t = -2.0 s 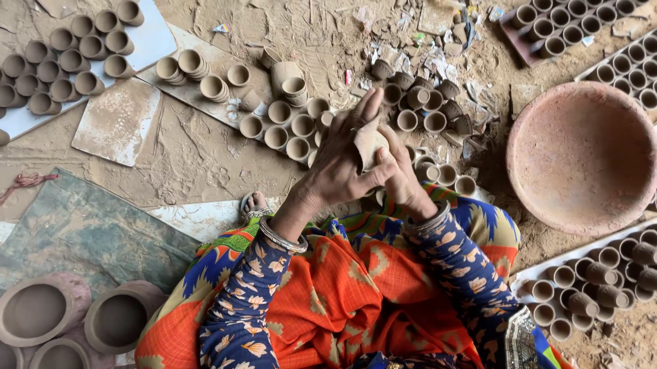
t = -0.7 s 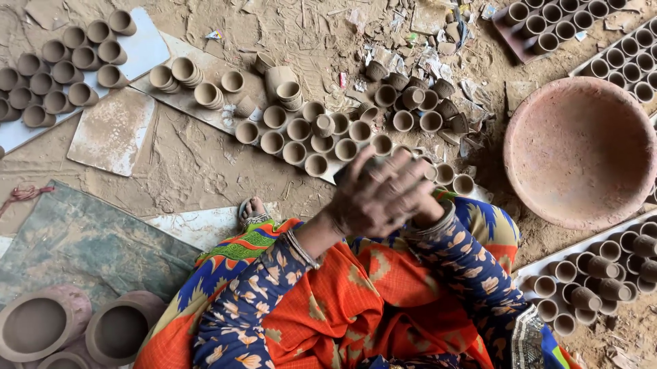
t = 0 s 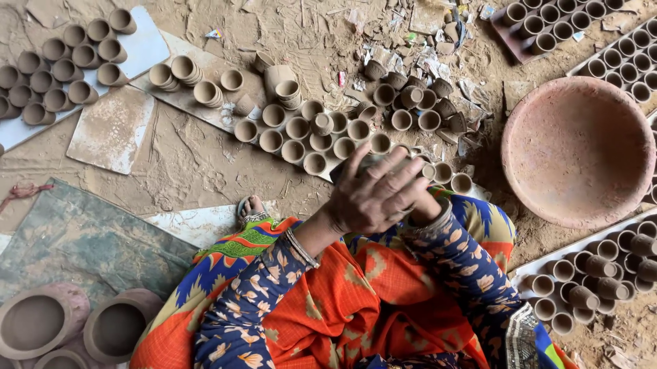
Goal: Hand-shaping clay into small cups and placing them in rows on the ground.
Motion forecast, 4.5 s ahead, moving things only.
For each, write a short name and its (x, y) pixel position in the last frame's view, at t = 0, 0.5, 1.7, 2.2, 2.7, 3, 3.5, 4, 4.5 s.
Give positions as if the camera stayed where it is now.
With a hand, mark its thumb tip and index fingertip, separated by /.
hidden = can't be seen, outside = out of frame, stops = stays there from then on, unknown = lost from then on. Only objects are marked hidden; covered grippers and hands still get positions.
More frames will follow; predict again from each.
ribbed clay cup: hidden (357, 181) (385, 147) (387, 141) (387, 150) (398, 144) (387, 141) (384, 149) (394, 131)
dusty sandpaper sheet: (351, 167) (357, 134) (371, 162) (370, 155) (359, 141) (385, 164) (378, 152) (364, 152) (381, 143)
left hand: (405, 201)/(422, 166) (354, 126)/(374, 119) (399, 177)/(401, 156) (397, 161)/(400, 154) (379, 168)/(389, 155) (405, 168)/(406, 161) (402, 162)/(407, 165) (394, 170)/(401, 154) (398, 141)/(401, 134)
right hand: (364, 159)/(362, 148) (357, 179)/(353, 163) (403, 123)/(380, 131) (406, 118)/(386, 132) (399, 124)/(379, 135) (406, 126)/(395, 125) (405, 121)/(389, 121) (405, 117)/(385, 129) (413, 109)/(394, 125)

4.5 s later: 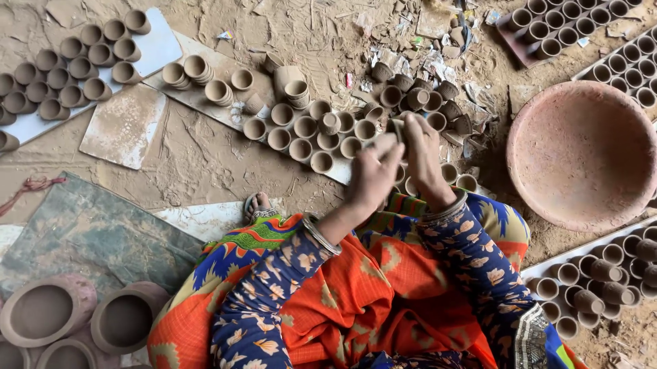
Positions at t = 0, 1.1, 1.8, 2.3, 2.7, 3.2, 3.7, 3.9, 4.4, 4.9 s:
ribbed clay cup: (396, 135) (388, 141) (391, 147) (416, 109) (369, 142) (393, 139) (395, 143) (388, 119) (367, 117) (371, 124)
dusty sandpaper sheet: (384, 147) (385, 156) (373, 158) (330, 122) (361, 114) (331, 119) (328, 114) (324, 118) (341, 115) (362, 101)
left hand: (400, 144)/(403, 138) (392, 149)/(395, 139) (403, 181)/(402, 157) (326, 105)/(339, 87) (343, 118)/(360, 106) (317, 106)/(328, 88) (299, 100)/(312, 86) (304, 103)/(317, 88) (332, 111)/(350, 97) (365, 131)/(365, 104)
right hand: (415, 114)/(396, 129) (409, 118)/(387, 132) (406, 122)/(390, 137) (412, 113)/(437, 89) (367, 148)/(374, 119) (418, 119)/(390, 109) (412, 115)/(373, 125) (423, 109)/(391, 92) (389, 125)/(378, 125) (368, 142)/(365, 127)

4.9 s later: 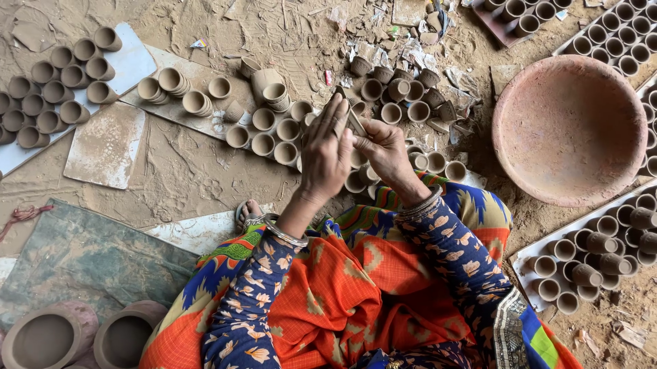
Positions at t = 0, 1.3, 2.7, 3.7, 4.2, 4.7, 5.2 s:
ribbed clay cup: (352, 120) (353, 120) (335, 141) (350, 125) (357, 121) (343, 140) (341, 129)
dusty sandpaper sheet: (340, 98) (337, 105) (324, 114) (337, 117) (333, 122) (329, 126) (305, 116)
left hand: (345, 128)/(343, 101) (347, 129)/(341, 106) (321, 121)/(321, 93) (346, 136)/(336, 105) (354, 139)/(342, 109) (320, 122)/(328, 108) (280, 100)/(307, 87)
right hand: (351, 138)/(346, 124) (355, 137)/(354, 137) (336, 161)/(331, 153) (347, 145)/(346, 139) (355, 137)/(355, 135) (349, 155)/(344, 147) (356, 150)/(348, 136)

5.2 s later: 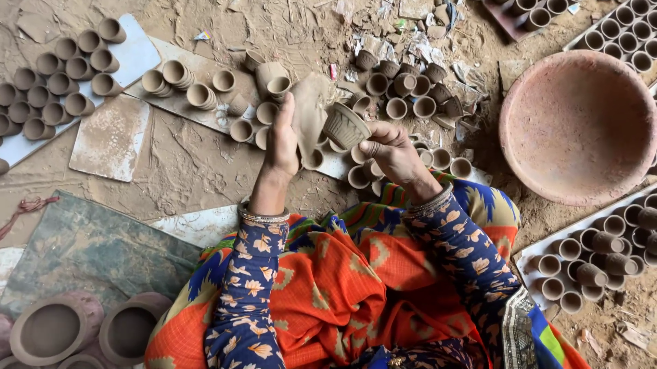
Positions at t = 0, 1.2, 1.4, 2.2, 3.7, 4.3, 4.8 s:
ribbed clay cup: (346, 126) (355, 131) (365, 123) (349, 127) (353, 130) (359, 129) (365, 128)
dusty sandpaper sheet: (310, 113) (338, 109) (354, 105) (335, 107) (334, 108) (356, 100) (288, 125)
left hand: (285, 96)/(313, 83) (349, 122)/(346, 98) (364, 135)/(357, 107) (326, 108)/(348, 99) (335, 114)/(341, 90) (369, 136)/(366, 105) (255, 105)/(274, 95)
right hand: (361, 147)/(353, 133) (355, 150)/(354, 150) (362, 135)/(361, 133) (352, 153)/(345, 140) (352, 151)/(346, 139) (363, 138)/(363, 139) (392, 113)/(361, 111)

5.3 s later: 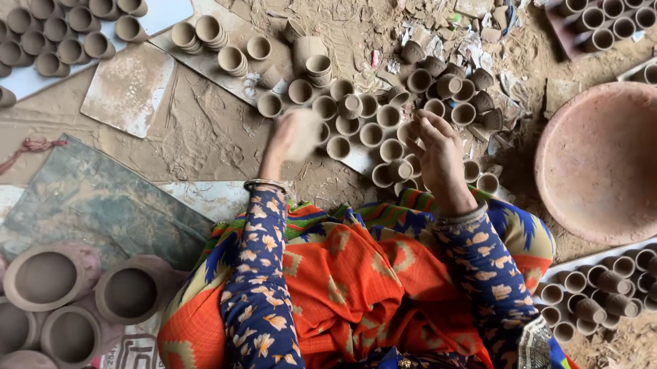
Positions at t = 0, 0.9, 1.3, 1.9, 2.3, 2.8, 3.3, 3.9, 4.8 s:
ribbed clay cup: (335, 125) (227, 150) stops
dusty sandpaper sheet: (302, 134) (279, 107) (271, 97) (247, 110) (275, 129) (297, 157) (306, 132) (291, 50) (361, 92)
short stack of clay cups: (318, 69) (306, 53) (261, 66) (224, 123) stops
ribbed clay cup: (309, 119) (309, 119) (309, 119) (309, 119) (309, 119) (309, 119) (320, 121) (368, 88) (378, 120)
left hand: (302, 116)/(313, 118) (313, 68)/(312, 70) (266, 87)/(268, 85) (245, 105)/(246, 107) (269, 118)/(266, 111) (307, 156)/(306, 162) (290, 123)/(302, 127) (269, 45)/(279, 28) (365, 99)/(374, 88)
right hand: (426, 120)/(420, 111) (441, 128)/(433, 118) (440, 129)/(429, 118) (429, 116)/(419, 108) (432, 111)/(422, 103) (425, 109)/(415, 101) (396, 116)/(389, 110) (390, 98)/(372, 95) (400, 98)/(385, 98)

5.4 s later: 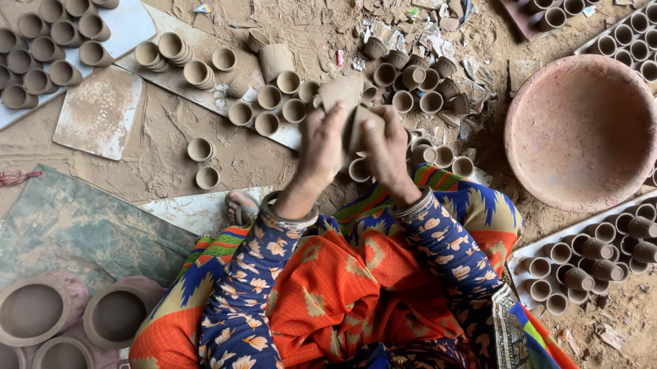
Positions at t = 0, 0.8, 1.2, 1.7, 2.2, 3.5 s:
dusty sandpaper sheet: (342, 96) (406, 191) (370, 174) (346, 146) (319, 115) (362, 181)
ribbed clay cup: (364, 129) hidden hidden hidden (382, 148) hidden
left hand: (333, 110)/(348, 120) (420, 212)/(447, 153) (380, 142)/(363, 95) (410, 188)/(423, 156) (312, 90)/(328, 59) (364, 131)/(372, 107)
right hand: (357, 128)/(370, 115) (382, 131)/(362, 152) (373, 142)/(370, 161) (383, 160)/(365, 140) (406, 124)/(371, 133) (364, 154)/(368, 154)

